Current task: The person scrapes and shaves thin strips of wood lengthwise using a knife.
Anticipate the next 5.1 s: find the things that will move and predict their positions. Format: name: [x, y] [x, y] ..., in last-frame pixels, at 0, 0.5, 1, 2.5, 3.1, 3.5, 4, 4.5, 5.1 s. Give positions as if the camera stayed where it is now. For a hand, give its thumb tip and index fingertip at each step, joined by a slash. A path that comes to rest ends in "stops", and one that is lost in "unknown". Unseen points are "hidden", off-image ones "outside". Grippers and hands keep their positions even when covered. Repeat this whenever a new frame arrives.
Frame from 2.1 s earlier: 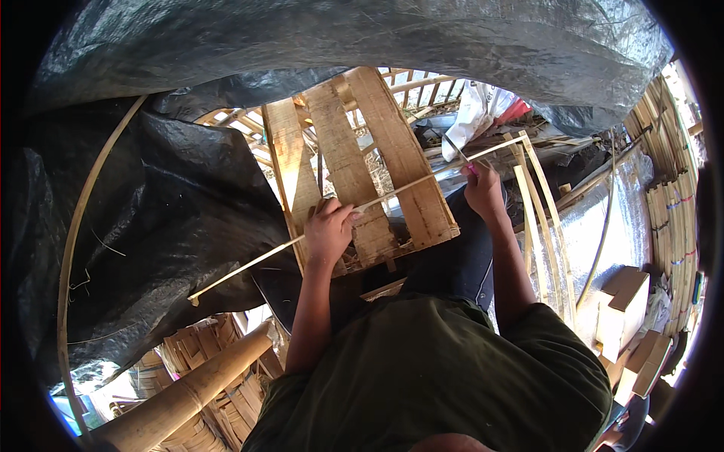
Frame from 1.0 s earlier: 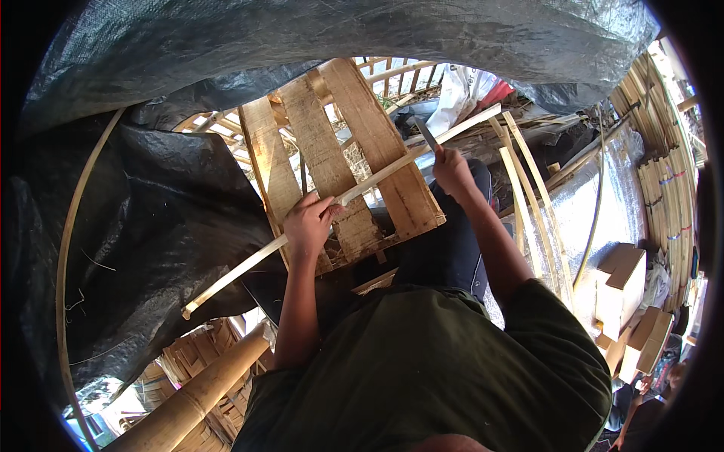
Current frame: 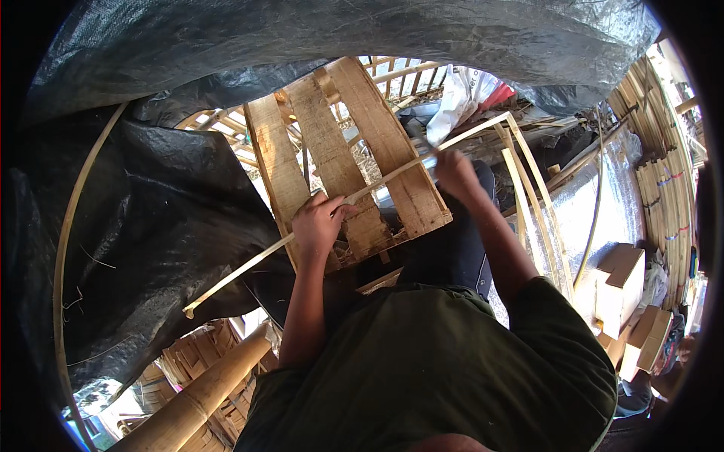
long thin bamboo strip: [347, 201] [348, 199] [344, 201] [336, 203] [354, 196] [363, 189] [366, 187] [360, 189] [353, 194]
knife with pink handle: [431, 153] [428, 154] [451, 134] [411, 154] [462, 125] [457, 126] [453, 122] [423, 137] [448, 127]
left hand: [353, 208]/[341, 199] [356, 206]/[342, 197] [357, 206]/[342, 197] [359, 201]/[346, 192] [371, 193]/[366, 184] [372, 194]/[361, 188] [369, 194]/[360, 186] [371, 193]/[360, 184] [359, 196]/[352, 190]
right hand: [438, 155]/[443, 162] [438, 163]/[446, 164] [449, 157]/[456, 159] [425, 156]/[433, 162] [467, 133]/[468, 145] [464, 134]/[462, 151] [454, 129]/[453, 146] [435, 138]/[440, 151] [454, 134]/[456, 150]

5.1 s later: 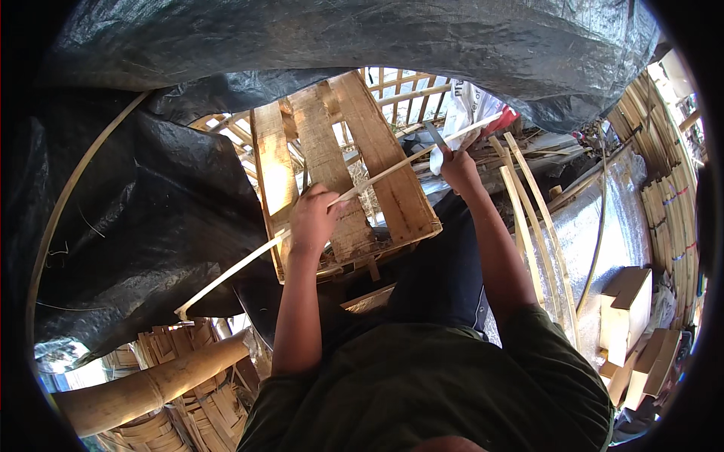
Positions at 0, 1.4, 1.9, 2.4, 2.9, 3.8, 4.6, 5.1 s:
long thin bamboo strip: [338, 201] [344, 194] [347, 191] [346, 190] [339, 194] [327, 201] [324, 213] [322, 220]
knife with pink handle: [439, 141] [410, 143] [409, 151] [419, 150] [428, 153] [389, 166] [435, 144] [431, 146]
left hand: [343, 203]/[338, 197] [349, 197]/[333, 198] [355, 194]/[336, 195] [358, 190]/[340, 190] [354, 192]/[339, 192] [357, 191]/[341, 191] [335, 213]/[319, 215] [280, 248]/[272, 241]
right hand: [445, 148]/[448, 165] [421, 152]/[421, 169] [419, 154]/[422, 168] [421, 158]/[431, 165] [433, 157]/[439, 180] [396, 167]/[410, 191] [440, 161]/[439, 177] [436, 167]/[444, 158]

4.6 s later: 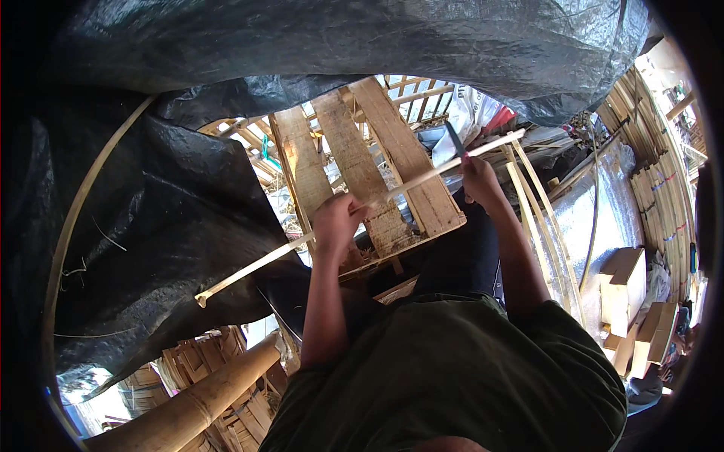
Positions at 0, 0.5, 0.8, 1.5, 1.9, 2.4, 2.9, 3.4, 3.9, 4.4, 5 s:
long thin bamboo strip: [360, 210] [360, 217] [360, 217] [357, 212] [360, 208] [359, 213] [358, 215] [352, 221] [347, 222] [335, 229] [327, 227]
knife with pink handle: [457, 145] [453, 146] [447, 153] [455, 151] [468, 141] [462, 152] [445, 160] [466, 152] [475, 141] [463, 149] [472, 141]
left hand: [370, 210]/[355, 212] [317, 246]/[309, 240] [345, 234]/[332, 217] [384, 203]/[375, 199] [384, 203]/[376, 199] [383, 206]/[377, 200] [385, 206]/[380, 200] [386, 204]/[381, 198] [388, 200]/[381, 198] [389, 200]/[381, 197] [385, 194]/[378, 190]
right hand: [463, 160]/[460, 174] [458, 165]/[465, 157] [451, 168]/[457, 162] [464, 160]/[466, 172] [472, 149]/[473, 163] [462, 153]/[468, 165] [454, 166]/[460, 177] [470, 153]/[472, 168] [475, 153]/[472, 162] [474, 154]/[473, 163] [471, 151]/[467, 161]

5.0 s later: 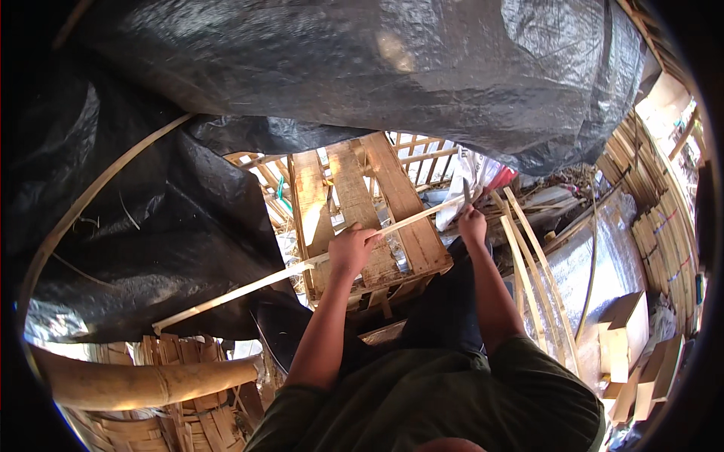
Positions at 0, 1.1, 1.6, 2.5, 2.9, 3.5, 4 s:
long thin bamboo strip: [322, 258] [319, 258] [335, 252] [348, 245] [340, 248] [329, 255] [331, 257]
knife with pink handle: [467, 195] [448, 197] [436, 201] [446, 199] [448, 205] [434, 250] [456, 231]
right hand: [466, 205]/[462, 215] [459, 199]/[458, 211] [443, 210]/[443, 225] [455, 205]/[454, 216] [452, 216]/[452, 231] [448, 246]/[447, 245] [466, 232]/[468, 230]

